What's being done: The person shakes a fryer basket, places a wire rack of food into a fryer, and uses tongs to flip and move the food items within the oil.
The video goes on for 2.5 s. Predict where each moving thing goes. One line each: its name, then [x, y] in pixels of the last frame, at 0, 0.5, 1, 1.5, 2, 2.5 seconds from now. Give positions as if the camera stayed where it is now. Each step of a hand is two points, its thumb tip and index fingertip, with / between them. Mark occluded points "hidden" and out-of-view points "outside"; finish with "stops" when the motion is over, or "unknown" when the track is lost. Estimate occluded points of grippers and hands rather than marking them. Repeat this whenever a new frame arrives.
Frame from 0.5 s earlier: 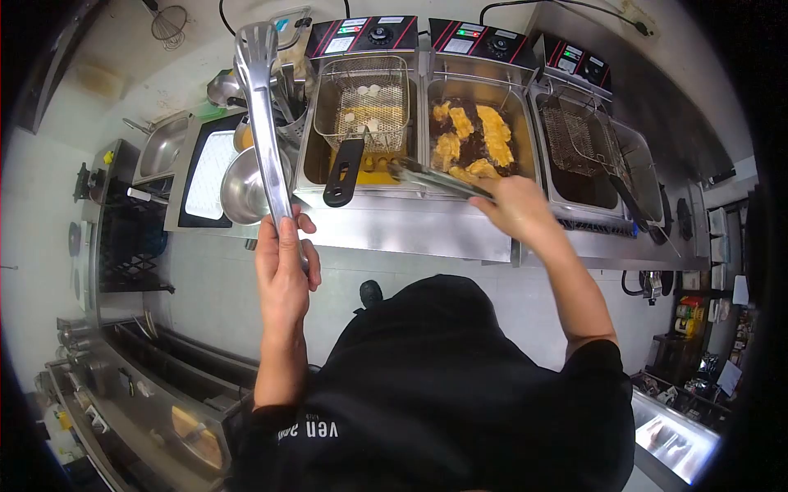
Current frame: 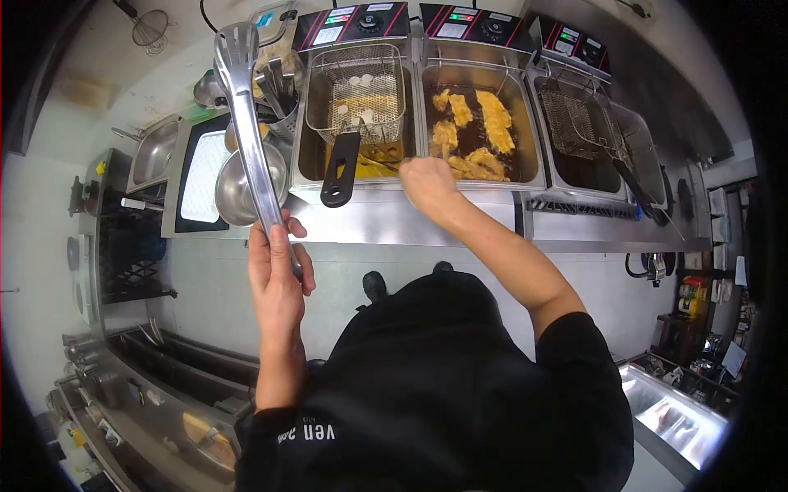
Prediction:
long steel tongs with slotted tips: [252, 148] [255, 144] [255, 142] [257, 140] [256, 142] [273, 135]
slim metal frying tongs: [392, 166] [386, 163] [389, 166] [397, 169] [424, 170] [444, 174]
left hand: [274, 224]/[289, 211] [274, 220]/[291, 207] [274, 218]/[291, 204] [275, 217]/[294, 202] [276, 219]/[296, 204] [294, 218]/[312, 201]
right hand: [412, 173]/[412, 174] [405, 170]/[404, 173] [409, 177]/[409, 179] [422, 185]/[421, 184] [468, 188]/[471, 182] [479, 196]/[480, 177]

